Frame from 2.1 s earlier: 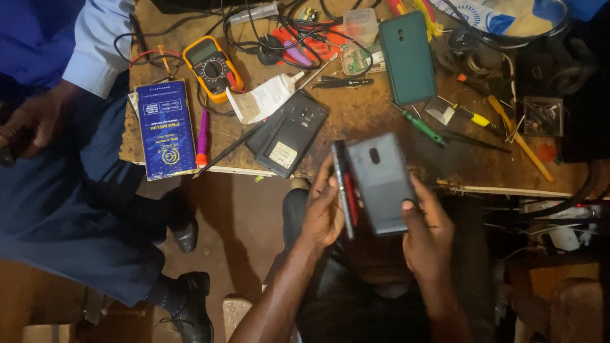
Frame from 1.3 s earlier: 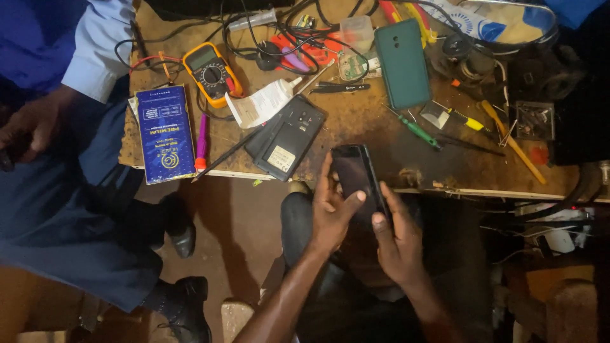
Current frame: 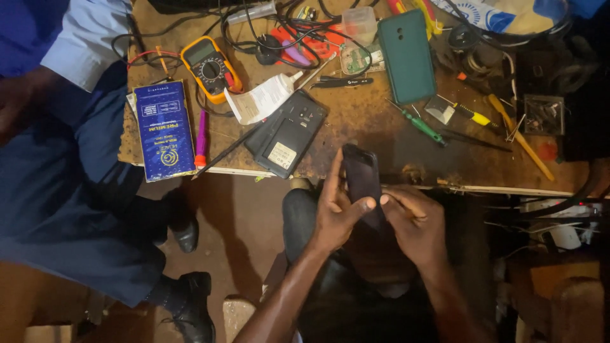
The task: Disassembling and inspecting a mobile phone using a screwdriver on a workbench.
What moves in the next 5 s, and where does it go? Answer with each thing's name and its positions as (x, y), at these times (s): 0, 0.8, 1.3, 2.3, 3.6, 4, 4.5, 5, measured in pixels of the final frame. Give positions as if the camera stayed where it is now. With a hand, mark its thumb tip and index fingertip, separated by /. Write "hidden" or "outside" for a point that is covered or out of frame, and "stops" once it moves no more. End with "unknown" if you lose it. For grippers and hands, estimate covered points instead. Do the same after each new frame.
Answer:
smartphone with red battery: (363, 186) (364, 189) (361, 188) (335, 171) (347, 177) (342, 179) (330, 189) (343, 187)
dark phone back cover: hidden hidden hidden (340, 166) (354, 172) (346, 176) (337, 185) (346, 185)
left hand: (372, 200)/(336, 150) (376, 203)/(339, 153) (375, 200)/(339, 153) (344, 189)/(335, 137) (357, 204)/(336, 142) (351, 205)/(335, 142) (328, 211)/(358, 160) (351, 209)/(334, 142)
right hand: (383, 193)/(376, 187) (387, 195)/(378, 192) (383, 201)/(376, 189) (358, 218)/(357, 189) (365, 223)/(366, 191) (360, 225)/(358, 194) (354, 238)/(353, 208) (366, 231)/(363, 205)

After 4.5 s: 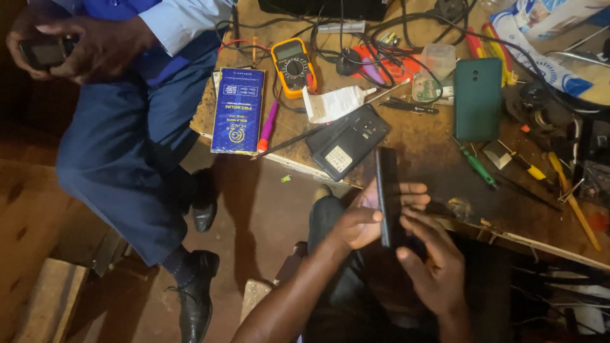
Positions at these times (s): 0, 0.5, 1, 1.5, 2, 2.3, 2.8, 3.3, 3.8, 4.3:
smartphone with red battery: (383, 197) (393, 199) (392, 191) (394, 190) (396, 191) (395, 190) (395, 190) (388, 189) (384, 197) (374, 190)
dark phone back cover: (391, 195) (397, 198) hidden hidden hidden hidden hidden (394, 187) (411, 185) (436, 169)
left hand: (380, 216)/(413, 178) (399, 221)/(390, 157) (409, 220)/(382, 156) (412, 224)/(377, 153) (416, 226)/(376, 152) (418, 226)/(376, 152) (416, 221)/(375, 152) (396, 210)/(383, 153) (384, 211)/(395, 179) (352, 184)/(404, 170)
right hand: (398, 248)/(401, 220) (408, 245)/(409, 220) (417, 205)/(415, 181) (418, 202)/(417, 186) (416, 203)/(416, 188) (416, 202)/(416, 182) (416, 200)/(418, 178) (406, 231)/(408, 206) (437, 214)/(444, 202) (448, 199)/(454, 190)

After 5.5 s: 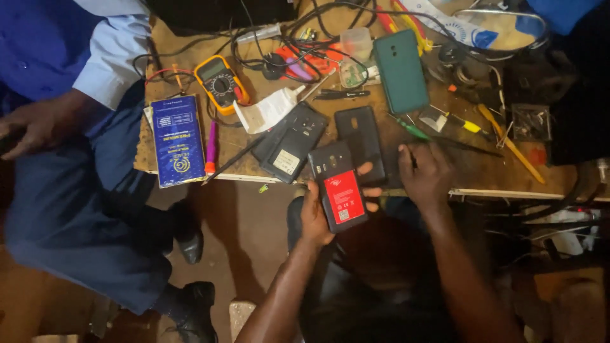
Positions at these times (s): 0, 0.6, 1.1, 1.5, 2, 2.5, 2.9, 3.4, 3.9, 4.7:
left hand: (307, 181)/(355, 167) (302, 180)/(352, 161) (296, 183)/(355, 163) (294, 182)/(356, 162) (294, 181)/(363, 169) (294, 176)/(359, 166) (296, 174)/(355, 163) (296, 176)/(360, 168) (291, 176)/(357, 166) (295, 173)/(347, 168)
right hand: (403, 142)/(408, 156) (405, 143)/(409, 155) (405, 142)/(408, 155) (404, 142)/(408, 155) (404, 144)/(407, 156) (407, 139)/(414, 148) (408, 139)/(412, 147) (412, 142)/(416, 152) (411, 150)/(407, 152) (354, 213)/(350, 207)

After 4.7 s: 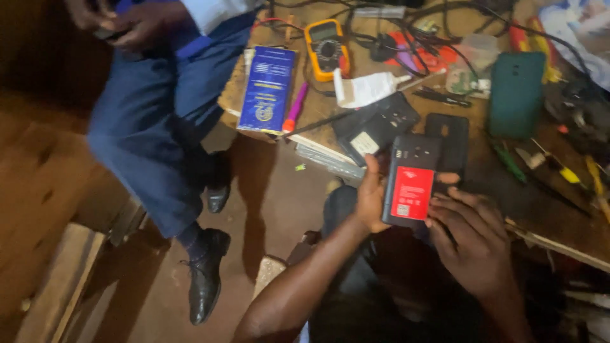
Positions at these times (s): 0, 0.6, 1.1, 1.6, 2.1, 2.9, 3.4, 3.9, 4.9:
left hand: (362, 157)/(418, 170) (369, 162)/(433, 167) (375, 164)/(433, 174) (386, 168)/(418, 178) (374, 162)/(432, 172) (367, 165)/(434, 180) (370, 157)/(412, 156) (371, 154)/(413, 154) (368, 162)/(423, 166)
right hand: (425, 214)/(422, 208) (404, 217)/(404, 210) (399, 222)/(404, 220) (404, 216)/(408, 212) (411, 220)/(415, 215) (387, 238)/(399, 233) (408, 221)/(410, 205) (405, 219)/(409, 206) (405, 216)/(406, 211)

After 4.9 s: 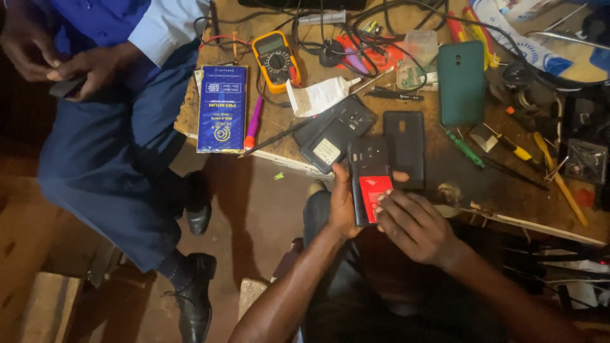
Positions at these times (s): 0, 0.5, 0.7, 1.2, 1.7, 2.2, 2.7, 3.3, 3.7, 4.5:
smartphone with red battery: (372, 181) (373, 185) (374, 186) (377, 186) (376, 186) (378, 187) (374, 182) (378, 191) stops
left hand: (335, 172)/(389, 169) (341, 167)/(393, 163) (343, 170)/(383, 162) (343, 170)/(386, 165) (340, 170)/(387, 168) (340, 172)/(405, 177) (344, 172)/(397, 169) (354, 172)/(404, 178) (355, 175)/(405, 180) (363, 180)/(405, 184)
right hand: (375, 222)/(376, 217) (369, 216)/(369, 207) (366, 228)/(365, 208) (373, 227)/(374, 203) (374, 218)/(369, 196) (430, 184)/(428, 177) (442, 161)/(447, 176) (442, 158)/(447, 182) (440, 157)/(445, 176) (441, 156)/(445, 175)

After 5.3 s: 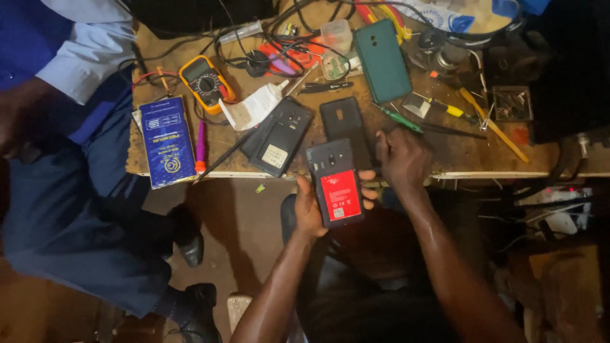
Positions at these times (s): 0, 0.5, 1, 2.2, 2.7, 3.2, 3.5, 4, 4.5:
left hand: (298, 176)/(362, 170) (300, 175)/(361, 170) (301, 174)/(360, 168) (300, 173)/(360, 168) (302, 174)/(358, 169) (299, 173)/(355, 165) (303, 182)/(370, 179) (300, 179)/(365, 175) (299, 178)/(365, 177)

